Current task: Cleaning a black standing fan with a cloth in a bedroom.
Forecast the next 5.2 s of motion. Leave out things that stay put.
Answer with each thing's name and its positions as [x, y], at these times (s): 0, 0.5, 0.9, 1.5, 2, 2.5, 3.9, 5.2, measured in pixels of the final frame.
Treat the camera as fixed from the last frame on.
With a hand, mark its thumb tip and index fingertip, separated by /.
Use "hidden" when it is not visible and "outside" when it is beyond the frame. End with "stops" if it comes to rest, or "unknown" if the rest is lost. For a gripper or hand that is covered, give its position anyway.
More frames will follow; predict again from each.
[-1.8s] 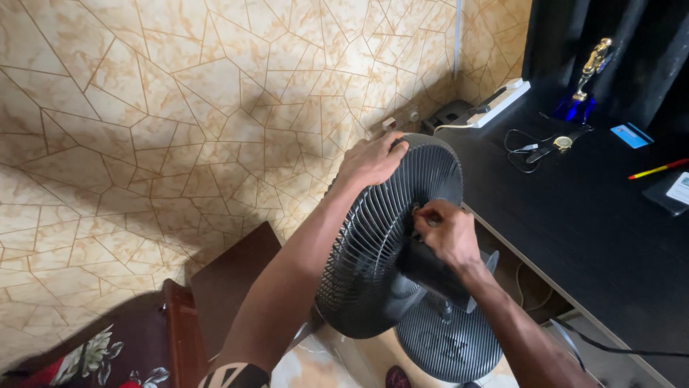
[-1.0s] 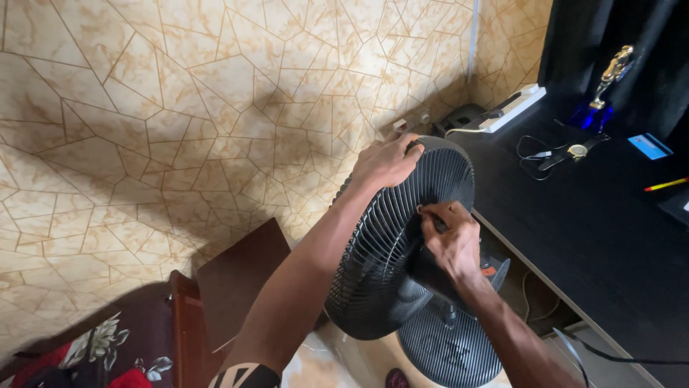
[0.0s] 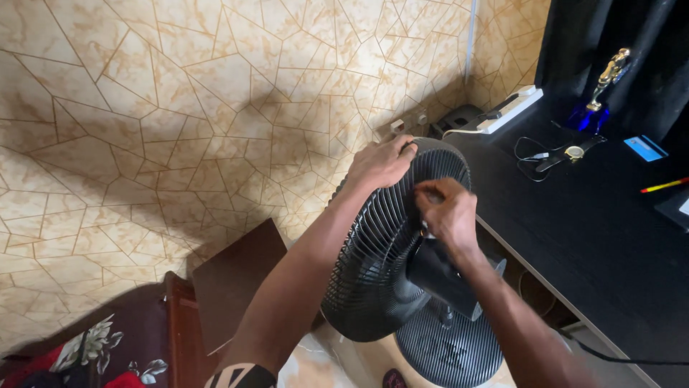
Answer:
plaid cleaning cloth: [428, 224] [438, 226] [438, 225] [434, 226] [434, 208] [436, 227] [470, 226] [470, 225]
right hand: [419, 194]/[420, 184] [421, 225]/[421, 217] [426, 222]/[426, 214] [419, 173]/[422, 165] [421, 202]/[419, 193] [425, 220]/[420, 212] [415, 183]/[424, 189] [409, 194]/[412, 189]

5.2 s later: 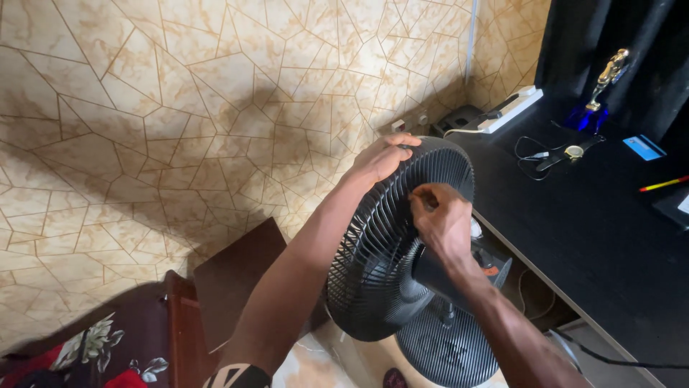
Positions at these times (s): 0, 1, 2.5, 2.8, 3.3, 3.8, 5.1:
right hand: [412, 196]/[416, 191] [420, 199]/[411, 188] [410, 187]/[408, 176] [423, 227]/[417, 214] [421, 226]/[414, 220] [416, 217]/[414, 208] [413, 199]/[416, 193]

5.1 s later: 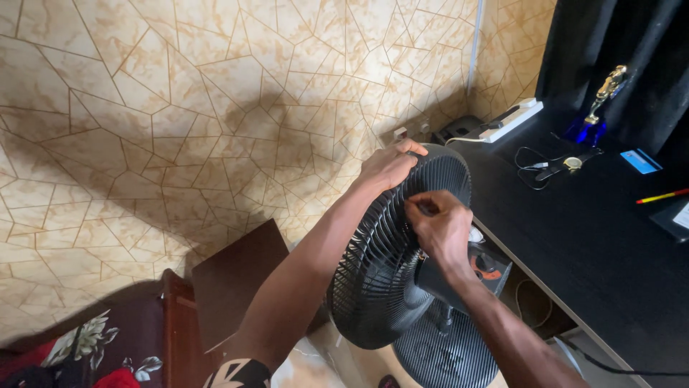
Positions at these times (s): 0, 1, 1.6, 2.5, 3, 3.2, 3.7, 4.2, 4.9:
plaid cleaning cloth: [474, 234] [470, 232] [467, 230] [460, 226] [484, 233] [477, 231] [461, 226] [466, 232] [465, 231]
left hand: [415, 162]/[424, 153] [414, 157]/[422, 154] [416, 160]/[422, 154] [383, 135]/[382, 124] [406, 164]/[405, 149] [401, 161]/[399, 147] stops
right hand: [411, 205]/[415, 199] [403, 208]/[406, 201] [414, 233]/[407, 218] [440, 238]/[435, 230] [417, 193]/[417, 182] [415, 211]/[414, 203] [414, 244]/[417, 224] [407, 193]/[411, 182] [414, 219]/[410, 206]

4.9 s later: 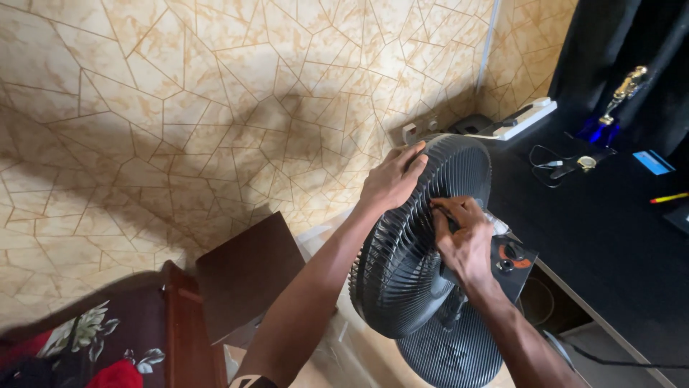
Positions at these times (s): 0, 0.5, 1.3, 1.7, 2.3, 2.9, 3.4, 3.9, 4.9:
plaid cleaning cloth: [493, 224] [490, 224] [481, 227] [452, 254] [493, 236] [485, 229] [485, 228] [448, 258] [492, 234]
right hand: [440, 213]/[436, 200] [447, 236]/[445, 222] [453, 251]/[458, 242] [449, 224]/[445, 213] [434, 220]/[431, 210] [444, 242]/[441, 229] [449, 243]/[453, 239] [440, 221]/[443, 224] [426, 211]/[424, 197]

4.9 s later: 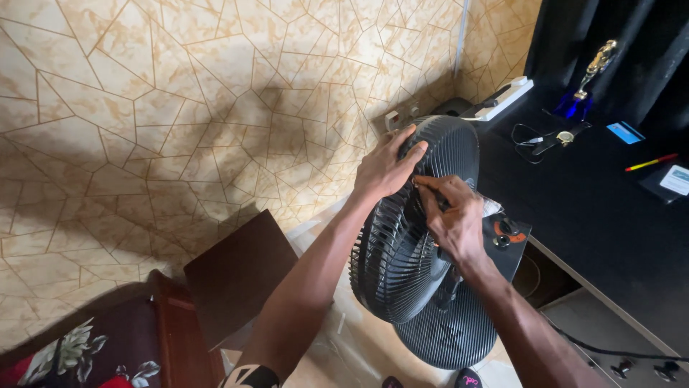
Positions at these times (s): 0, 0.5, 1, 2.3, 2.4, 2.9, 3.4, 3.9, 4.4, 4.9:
plaid cleaning cloth: [489, 208] [483, 204] [475, 208] [480, 207] [481, 206] [476, 207] stops
right hand: [424, 191]/[421, 177] [432, 215]/[428, 202] [449, 237]/[448, 231] [423, 215]/[417, 199] [428, 219]/[421, 205] [438, 233]/[434, 222] [443, 232]/[432, 225] [452, 231]/[441, 224] [416, 207]/[411, 195] [436, 236]/[429, 224]

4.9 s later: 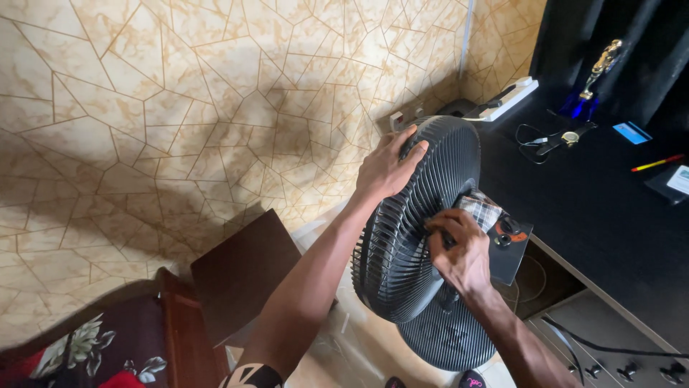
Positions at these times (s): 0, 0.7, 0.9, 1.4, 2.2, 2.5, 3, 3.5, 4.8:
plaid cleaning cloth: [478, 210] [477, 211] [474, 216] [471, 210] [453, 243] [452, 221] [454, 235] [457, 224] [462, 222]
left hand: [424, 144]/[411, 125] [423, 144]/[410, 124] [422, 145]/[409, 126] [422, 148]/[409, 127] [424, 148]/[408, 130] [402, 149]/[405, 133] [410, 145]/[407, 132] stops
right hand: [438, 234]/[431, 223] [423, 228]/[420, 216] [436, 245]/[433, 234] [446, 221]/[445, 209] [445, 215]/[438, 213] [432, 154]/[424, 140] [445, 184]/[432, 170] [430, 167]/[419, 150] [431, 160]/[424, 150]

